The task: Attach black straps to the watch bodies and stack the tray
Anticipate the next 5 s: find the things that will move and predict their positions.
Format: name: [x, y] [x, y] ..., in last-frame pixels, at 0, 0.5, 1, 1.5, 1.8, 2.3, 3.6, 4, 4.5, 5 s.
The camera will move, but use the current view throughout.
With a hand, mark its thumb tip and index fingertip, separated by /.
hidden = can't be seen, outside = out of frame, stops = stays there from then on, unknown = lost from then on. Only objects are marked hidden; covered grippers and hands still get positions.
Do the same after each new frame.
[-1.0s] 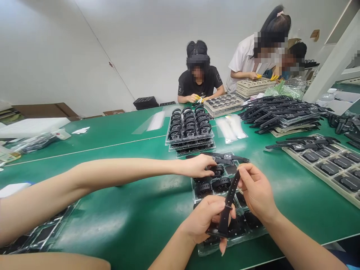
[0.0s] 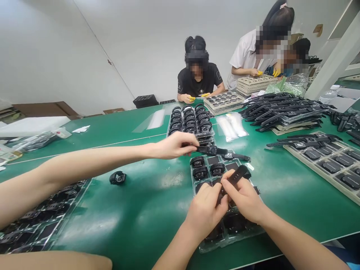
black smartwatch with strap: [224, 192] [226, 194] [222, 196] [220, 196] [223, 194] [226, 191] [223, 192] [220, 191] [221, 190] [216, 191]
left hand: [224, 195]/[225, 198] [223, 201]/[231, 198] [223, 196]/[227, 199] [225, 197]/[221, 192] [223, 195]/[222, 186] [222, 192]/[219, 186] [224, 194]/[219, 179] [222, 193]/[220, 185] [222, 192]/[220, 184] [219, 189]/[217, 182]
right hand: [221, 182]/[223, 189] [227, 178]/[225, 188] [224, 189]/[215, 186] [224, 193]/[217, 192] [227, 186]/[219, 185] [236, 180]/[233, 188] [227, 184]/[223, 182] [226, 185]/[223, 186] [226, 184]/[222, 183] [222, 186]/[216, 183]

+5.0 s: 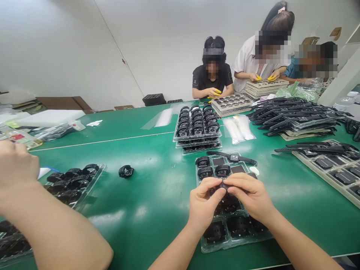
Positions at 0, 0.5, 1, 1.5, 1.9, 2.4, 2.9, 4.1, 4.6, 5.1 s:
black smartwatch with strap: [224, 191] [229, 188] [229, 192] [253, 163] [241, 166] stops
black smartwatch with strap: [234, 157] [234, 157] [234, 157] [234, 157] [234, 157] [236, 149] [226, 192] [197, 193] [216, 184] [226, 188]
left hand: [225, 189]/[223, 182] [229, 190]/[226, 181] [229, 192]/[227, 184] [217, 183]/[218, 176] [220, 185]/[221, 184] [219, 184]/[221, 185] [232, 216]/[234, 178] [204, 186]/[204, 182] [229, 192]/[227, 183] [231, 197]/[231, 182]
right hand: [228, 187]/[223, 183] [236, 183]/[229, 176] [233, 185]/[225, 185] [248, 167]/[245, 159] [239, 164]/[235, 162] [244, 151]/[245, 155] [251, 177]/[241, 180] [239, 207]/[235, 194] [232, 172]/[228, 183] [230, 175]/[237, 191]

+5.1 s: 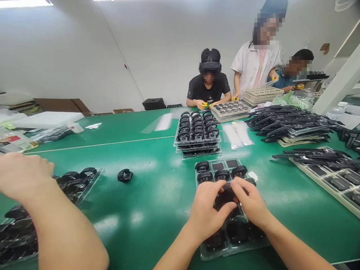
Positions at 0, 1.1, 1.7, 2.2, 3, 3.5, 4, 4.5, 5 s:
black smartwatch with strap: [227, 193] [225, 199] [222, 195] [221, 198] [227, 213] [236, 221] [225, 217] [231, 200] [233, 200]
left hand: [231, 202]/[231, 187] [228, 201]/[232, 186] [210, 188]/[221, 180] [216, 193]/[229, 186] [227, 202]/[233, 217] [238, 205]/[243, 222] [220, 202]/[233, 218] [232, 203]/[233, 190] [231, 204]/[233, 205]
right hand: [231, 180]/[237, 197] [228, 188]/[228, 197] [229, 198]/[225, 192] [227, 196]/[228, 190] [231, 198]/[223, 196] [253, 171]/[249, 176] [235, 199]/[232, 194] [233, 191]/[227, 189] [235, 191]/[223, 197]

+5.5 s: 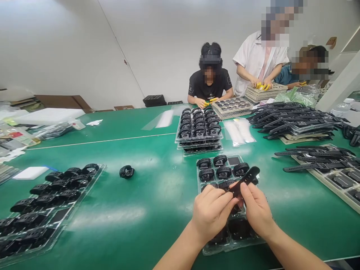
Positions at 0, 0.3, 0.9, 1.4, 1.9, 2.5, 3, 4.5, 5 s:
black smartwatch with strap: [236, 195] [224, 201] [225, 197] [225, 198] [227, 199] [233, 194] [237, 195] [230, 191] [229, 192]
left hand: [232, 199]/[236, 201] [223, 188]/[221, 182] [226, 196]/[220, 194] [216, 202]/[209, 190] [232, 203]/[230, 188] [235, 201]/[230, 189] [234, 202]/[231, 188] [228, 196]/[227, 185] [229, 198]/[226, 184]
right hand: [241, 184]/[226, 188] [236, 195]/[219, 184] [227, 199]/[223, 186] [230, 196]/[225, 189] [231, 201]/[222, 188] [242, 191]/[235, 184] [245, 190]/[238, 187] [239, 189]/[231, 187] [236, 188]/[230, 187]

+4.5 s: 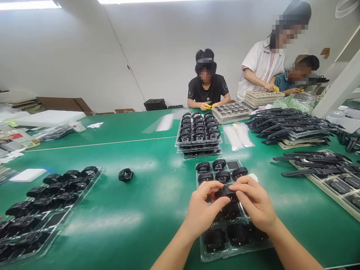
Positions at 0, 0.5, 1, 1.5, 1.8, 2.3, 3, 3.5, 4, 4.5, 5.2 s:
black smartwatch with strap: [228, 195] [228, 196] [235, 199] [231, 195] [233, 198] [230, 199] [230, 196] [228, 198] [228, 200] [228, 198] [224, 200]
left hand: [227, 200]/[226, 189] [228, 202]/[225, 188] [233, 204]/[229, 193] [233, 206]/[234, 192] [231, 205]/[233, 196] [231, 203]/[229, 194] [230, 202]/[230, 192] [230, 202]/[230, 191] [231, 205]/[232, 194] [232, 205]/[229, 191] [232, 205]/[229, 194]
right hand: [238, 193]/[229, 191] [235, 192]/[228, 191] [250, 191]/[244, 187] [238, 191]/[233, 188] [244, 191]/[239, 188] [242, 196]/[236, 197] [236, 194]/[231, 195] [235, 195]/[229, 196] [235, 197]/[229, 198] [237, 197]/[233, 194] [235, 200]/[229, 198]

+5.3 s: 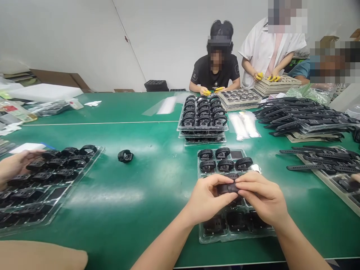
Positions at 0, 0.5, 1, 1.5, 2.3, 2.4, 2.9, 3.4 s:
black smartwatch with strap: [228, 190] [228, 190] [228, 189] [229, 188] [242, 198] [245, 197] [246, 204] [261, 158]
left hand: [237, 196]/[234, 185] [239, 196]/[234, 186] [240, 195]/[233, 185] [238, 192]/[231, 183] [234, 198]/[238, 201] [232, 197]/[239, 200] [234, 205]/[240, 207] [225, 192]/[229, 201]
right hand: [240, 190]/[234, 189] [238, 191]/[233, 189] [238, 189]/[233, 186] [236, 189]/[231, 188] [237, 200]/[238, 198] [237, 203]/[239, 200] [238, 204]/[239, 200] [254, 155]/[252, 152]

